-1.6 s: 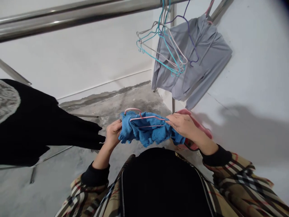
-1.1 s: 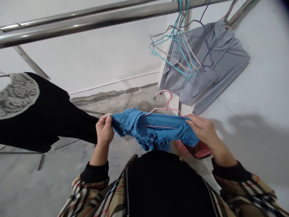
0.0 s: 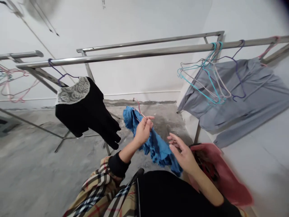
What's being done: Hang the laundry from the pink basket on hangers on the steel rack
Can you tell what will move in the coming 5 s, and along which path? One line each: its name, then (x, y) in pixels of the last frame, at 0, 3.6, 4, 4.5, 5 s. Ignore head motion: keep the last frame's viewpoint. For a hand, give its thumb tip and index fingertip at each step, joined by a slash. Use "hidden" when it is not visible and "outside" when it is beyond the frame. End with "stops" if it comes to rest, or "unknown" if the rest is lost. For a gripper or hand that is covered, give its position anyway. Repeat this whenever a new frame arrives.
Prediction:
blue top: (153, 143) (150, 97) stops
pink hanger: (143, 115) hidden hidden (100, 75) (100, 75)
red patterned top: (209, 168) (212, 137) (214, 133) (187, 121) (178, 116)
left hand: (152, 119)/(154, 119) (197, 135)/(196, 135) (191, 130)/(191, 130) (150, 108)/(154, 107) (139, 91)/(146, 90)
right hand: (171, 145)/(169, 135) (201, 159)/(198, 163) (200, 136)/(196, 139) (201, 121)/(203, 127) (197, 113)/(197, 118)

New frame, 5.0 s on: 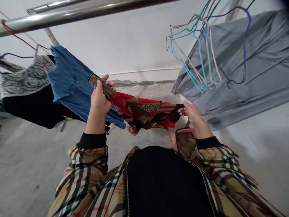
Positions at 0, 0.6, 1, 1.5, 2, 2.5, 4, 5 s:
red patterned top: (142, 112) (147, 109) (145, 105) (142, 114) (157, 139) (149, 132) (141, 144) (153, 146)
left hand: (97, 78)/(107, 76) (112, 75)/(121, 75) (131, 70)/(141, 70) (121, 71)/(131, 70) (151, 126)/(146, 121) (147, 131)/(148, 124) (142, 142)/(144, 142) (138, 135)/(142, 134)
right hand: (182, 101)/(181, 106) (181, 102)/(179, 103) (153, 122)/(151, 118) (150, 130)/(147, 127) (154, 116)/(153, 118) (151, 123)/(149, 122) (149, 137)/(146, 136) (175, 143)/(171, 147)

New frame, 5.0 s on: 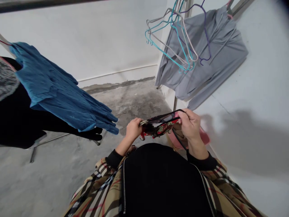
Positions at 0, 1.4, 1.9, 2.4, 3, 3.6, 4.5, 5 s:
red patterned top: (159, 127) (150, 122) (140, 127) (125, 134) (124, 133) (120, 126) (137, 125) (138, 129)
turquoise hanger: (168, 45) (168, 45) (168, 45) (167, 36) (160, 39) (160, 128) (152, 111) (161, 114)
left hand: (140, 125)/(143, 123) (129, 112)/(128, 109) (129, 117)/(130, 120) (126, 122)/(126, 124) (118, 120)/(120, 118) (117, 110)/(119, 112) (128, 112)/(132, 107) (130, 116)/(135, 110)
right hand: (179, 111)/(177, 117) (175, 107)/(173, 108) (177, 98)/(174, 99) (178, 54)/(175, 51) (167, 67)/(163, 68) (169, 122)/(164, 125) (161, 117)/(162, 113) (148, 125)/(146, 125)

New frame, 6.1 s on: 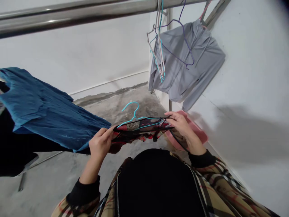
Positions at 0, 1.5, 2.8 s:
red patterned top: (139, 131) (156, 127) (112, 101)
turquoise hanger: (137, 121) (148, 112) (81, 76)
left hand: (111, 131)/(114, 127) (109, 131)/(108, 125) (80, 151)/(79, 146)
right hand: (166, 122)/(164, 116) (178, 114)/(172, 111) (84, 90)/(80, 81)

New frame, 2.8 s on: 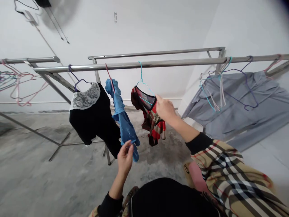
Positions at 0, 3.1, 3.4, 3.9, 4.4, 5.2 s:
red patterned top: (149, 115) (121, 114) stops
turquoise hanger: (144, 90) (127, 84) stops
khaki garment: hidden (241, 158) (251, 152) (250, 148) (212, 152) (191, 160)
left hand: (132, 145)/(130, 141) (203, 168)/(202, 167) (228, 164)/(234, 158) (210, 134)/(208, 130) (169, 148)/(169, 147) (175, 151)/(174, 155)
right hand: (159, 101)/(155, 95) (239, 166)/(233, 165) (238, 164)/(233, 162) (236, 156)/(234, 143) (215, 139)/(205, 130) (219, 99)/(222, 93)

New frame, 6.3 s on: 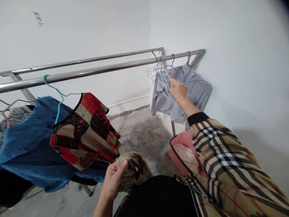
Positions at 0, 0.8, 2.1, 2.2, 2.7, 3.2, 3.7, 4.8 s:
khaki garment: (134, 169) (136, 166) (125, 155) (125, 155) (137, 162) (140, 159) (138, 160) (146, 157)
white hanger: (158, 81) (156, 79) (162, 160) (162, 158) (152, 156) (151, 145) (156, 141) (151, 147)
left hand: (128, 161)/(131, 162) (130, 158)/(133, 160) (119, 147)/(120, 142) (120, 148)/(121, 143) (143, 159)/(143, 160) (133, 150)/(134, 151) (135, 148)/(133, 150) (123, 164)/(126, 161)
right hand: (172, 84)/(170, 84) (161, 92)/(163, 86) (171, 157)/(168, 157) (171, 155)/(168, 157) (153, 152)/(151, 158) (162, 143)/(161, 142) (151, 148)/(150, 148) unknown

